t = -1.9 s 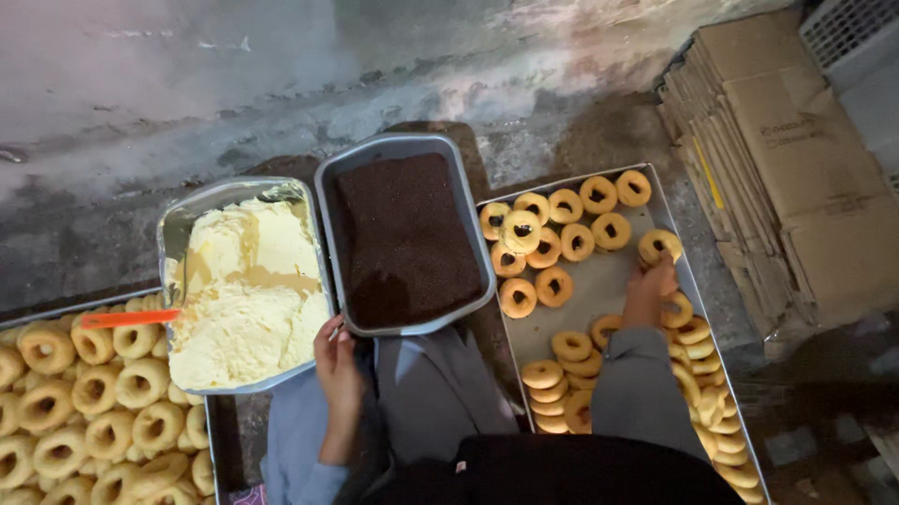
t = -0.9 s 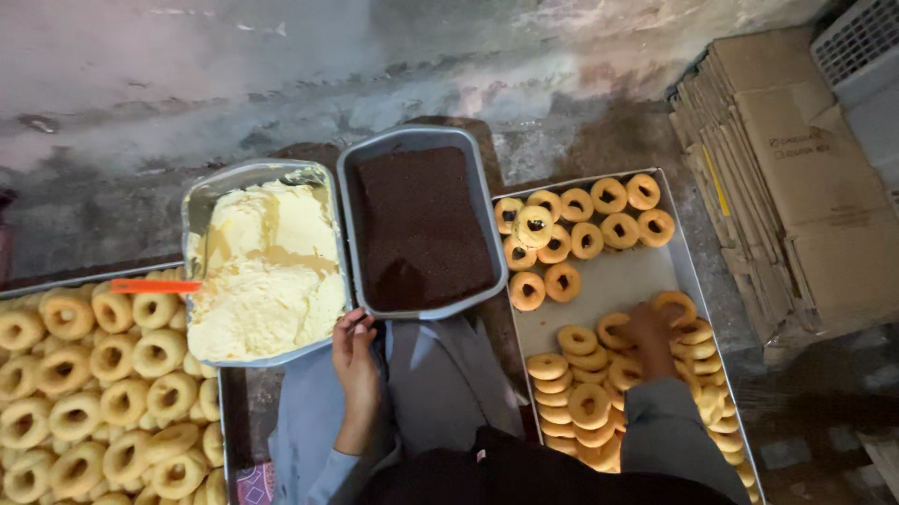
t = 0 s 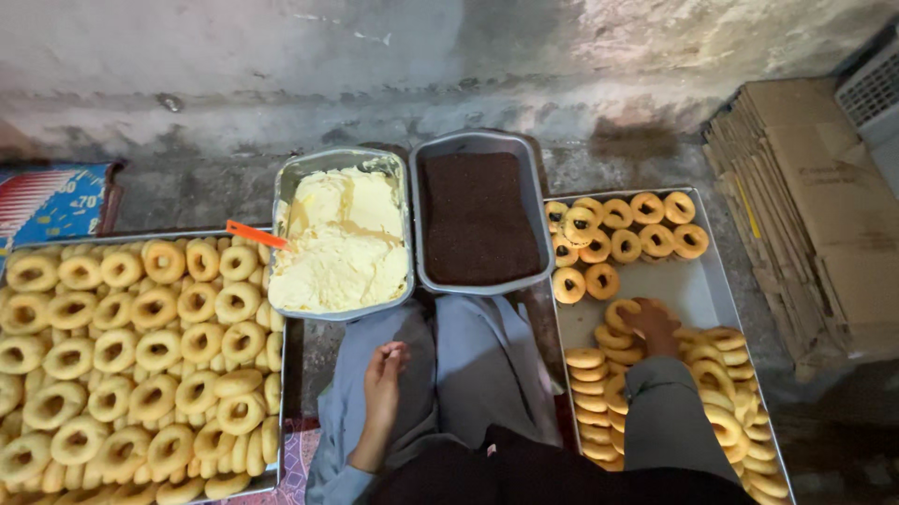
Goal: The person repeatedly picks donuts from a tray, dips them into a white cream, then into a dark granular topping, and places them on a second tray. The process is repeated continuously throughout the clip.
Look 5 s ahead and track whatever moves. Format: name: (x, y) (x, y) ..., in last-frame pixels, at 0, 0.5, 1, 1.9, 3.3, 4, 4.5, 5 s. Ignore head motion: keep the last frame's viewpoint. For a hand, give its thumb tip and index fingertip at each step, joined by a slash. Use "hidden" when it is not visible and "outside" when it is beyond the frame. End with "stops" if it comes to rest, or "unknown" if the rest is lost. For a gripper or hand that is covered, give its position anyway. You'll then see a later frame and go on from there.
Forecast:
golden ring donut: (622, 316) (619, 321) (534, 317) (341, 386) (313, 319) (311, 341) (305, 306) (321, 336)
golden ring donut: (612, 337) (612, 337) (521, 327) (343, 393) (316, 348) (313, 348) (303, 354) (319, 348)
left hand: (394, 353)/(400, 347) (419, 357)/(426, 352) (442, 358)/(447, 347) (313, 379)/(336, 364) (283, 356)/(306, 334) (289, 357)/(310, 332) (283, 369)/(291, 348) (295, 358)/(313, 335)
right hand: (619, 308)/(635, 304) (613, 309)/(630, 308) (538, 316)/(539, 304) (333, 383)/(323, 376) (310, 342)/(299, 329) (311, 363)/(301, 348) (304, 326)/(293, 315) (325, 355)/(312, 342)

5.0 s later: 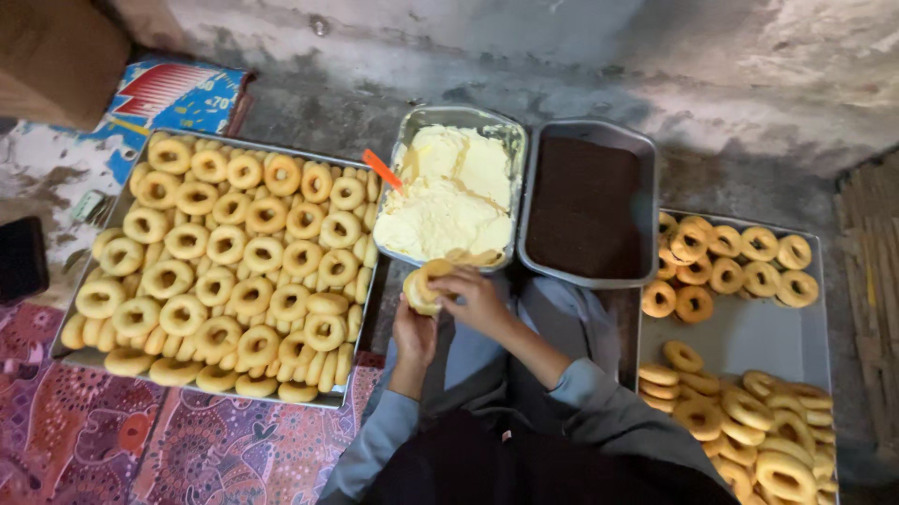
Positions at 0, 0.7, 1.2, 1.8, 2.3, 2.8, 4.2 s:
golden ring donut: (437, 279) (584, 249) (604, 252) (604, 232) (747, 313) (730, 309) (730, 309)
golden ring donut: (420, 292) (551, 250) (568, 223) (604, 234) hidden hidden hidden
left hand: (400, 295)/(419, 279) (550, 250)/(550, 254) (559, 220)/(567, 221) (591, 232)/(601, 231) (573, 241)/(573, 251) (591, 246)/(591, 242) (442, 291)/(464, 285)
right hand: (441, 298)/(434, 282) (599, 246)/(600, 235) (628, 246)/(628, 233) (637, 230)/(635, 224) (772, 303)/(767, 303) (730, 312)/(746, 330) (476, 316)/(482, 293)

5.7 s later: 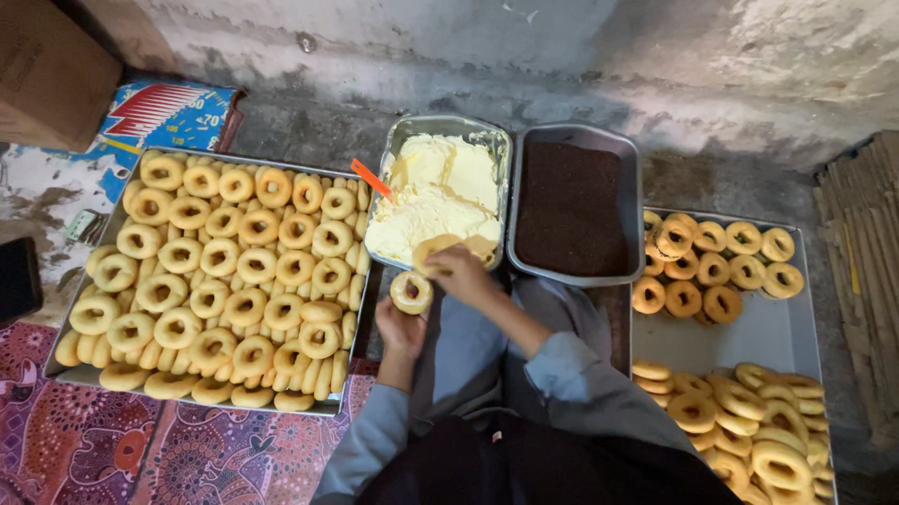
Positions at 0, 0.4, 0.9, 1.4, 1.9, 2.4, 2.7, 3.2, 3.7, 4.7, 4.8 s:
golden ring donut: (434, 257) (435, 280) (531, 249) (592, 248) (566, 228) (625, 255) (781, 301) (755, 307) stops
golden ring donut: (410, 292) (428, 295) (492, 275) (560, 240) (565, 229) hidden hidden hidden hidden hidden hidden
golden ring donut: hidden hidden hidden hidden hidden hidden hidden (824, 371) (824, 367) (498, 276) (470, 279)
golden ring donut: hidden hidden hidden hidden hidden hidden hidden hidden hidden (486, 290) (459, 293)
left hand: (386, 294)/(407, 276) (411, 287)/(432, 274) (471, 271)/(489, 265) (565, 242)/(559, 233) (545, 234)/(559, 228) (585, 242)/(573, 231) (568, 234)/(557, 218) (562, 230)/(552, 221) (542, 236)/(533, 226) (464, 273)/(492, 265) (438, 277)/(466, 269)
right hand: (435, 275)/(427, 265) (450, 298)/(443, 285) (541, 256)/(539, 246) (624, 243)/(618, 236) (592, 231)/(596, 215) (667, 250)/(663, 245) (813, 293)/(807, 291) (783, 294)/(775, 309) (825, 355)/(870, 381) (505, 287)/(502, 272) (480, 302)/(473, 283)

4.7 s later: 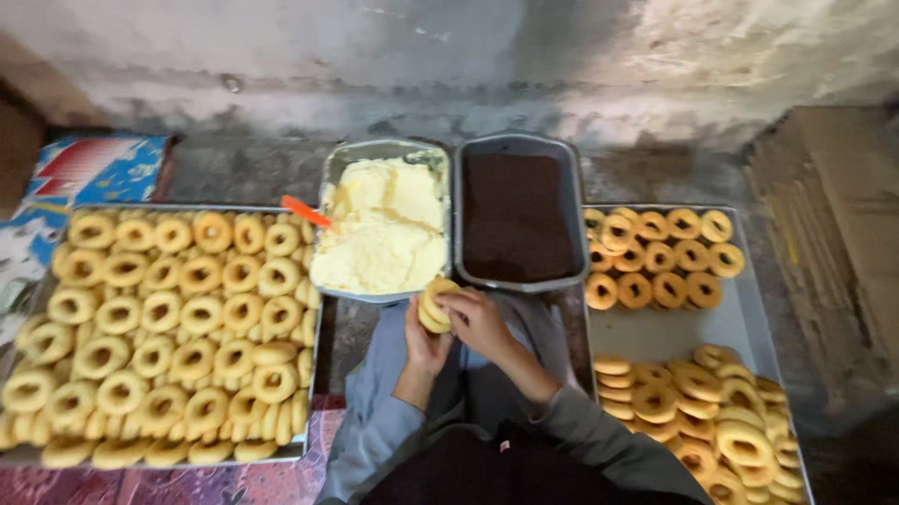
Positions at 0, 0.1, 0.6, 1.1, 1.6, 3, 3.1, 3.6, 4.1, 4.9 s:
golden ring donut: (442, 297) (416, 303) (367, 275) (372, 285) (371, 289) (522, 255) (534, 248) (533, 235) (539, 237) (749, 293)
golden ring donut: (431, 313) (405, 320) (351, 328) (354, 326) (357, 322) (492, 261) (502, 239) (501, 237) (531, 243) hidden
left hand: (410, 298)/(437, 286) (385, 306)/(413, 294) (322, 331)/(345, 313) (329, 328)/(347, 311) (330, 327)/(350, 308) (483, 255)/(488, 259) (502, 249)/(497, 247) (483, 236)/(497, 231) (519, 239)/(528, 240) (466, 277)/(467, 265)
right hand: (446, 309)/(440, 295) (424, 327)/(414, 310) (361, 292)/(352, 284) (370, 300)/(359, 291) (371, 308)/(362, 298) (527, 253)/(526, 245) (543, 241)/(540, 234) (543, 237)/(541, 224) (565, 234)/(558, 227) (762, 278)/(751, 282)

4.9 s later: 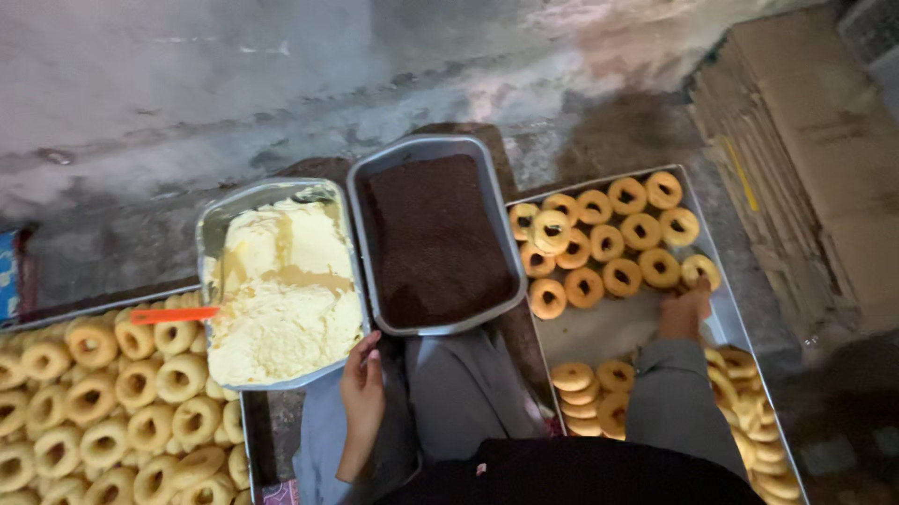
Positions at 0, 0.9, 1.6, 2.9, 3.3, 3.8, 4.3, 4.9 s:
golden ring donut: hidden hidden (488, 372) (274, 370) (274, 374) (282, 410) (372, 338) (470, 277)
golden ring donut: hidden hidden (479, 379) (272, 416) (268, 417) (305, 410) (373, 364) (425, 292)
left hand: (374, 352)/(374, 335) (362, 397)/(364, 379) (384, 420)/(396, 400) (248, 428)/(258, 404) (247, 430)/(259, 405) (273, 417)/(296, 393) (352, 374)/(371, 357) (426, 297)/(418, 288)
right hand: (708, 262)/(698, 266) (560, 367)/(582, 360) (482, 378)/(498, 351) (274, 393)/(259, 382) (277, 396)/(260, 385) (298, 434)/(282, 420) (382, 354)/(375, 338) (496, 274)/(481, 266)

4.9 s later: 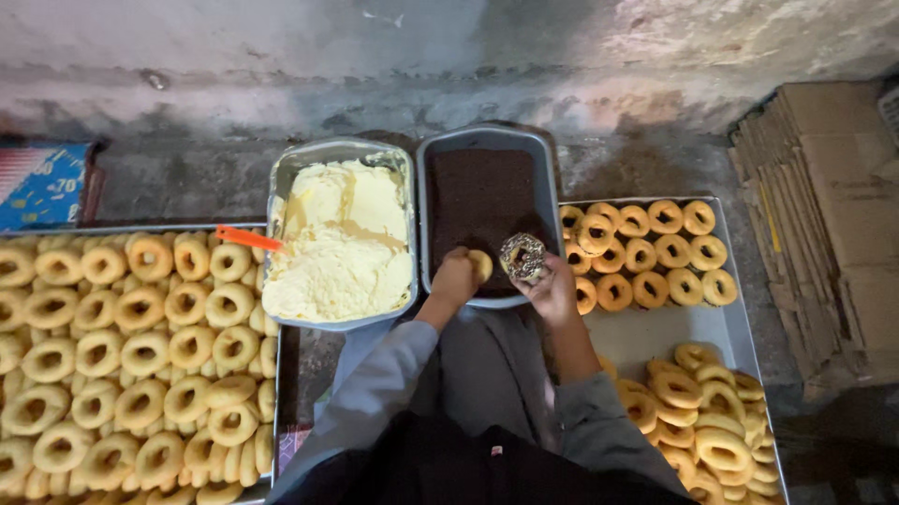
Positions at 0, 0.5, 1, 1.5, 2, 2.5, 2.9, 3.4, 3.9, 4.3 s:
golden ring donut: (523, 258) (480, 246) (620, 251) (641, 230) (640, 240) stops
golden ring donut: hidden hidden hidden hidden hidden hidden hidden (623, 426) (593, 414) (411, 386)
golden ring donut: hidden hidden hidden hidden hidden hidden hidden hidden (601, 429) (437, 432)
left hand: (478, 269)/(472, 260) (462, 264)/(475, 254) (473, 306)/(479, 297) (390, 454)/(391, 446) outside outside outside outside/(353, 484) (431, 471)/(436, 443) (398, 387)/(416, 377)
right hand: (549, 259)/(535, 250) (481, 266)/(478, 247) (635, 254)/(630, 247) (645, 227)/(640, 238) (665, 296)/(677, 295) (691, 406)/(699, 399) (611, 367)/(621, 356) (619, 407)/(633, 394) (596, 406)/(615, 395) (438, 422)/(431, 396)

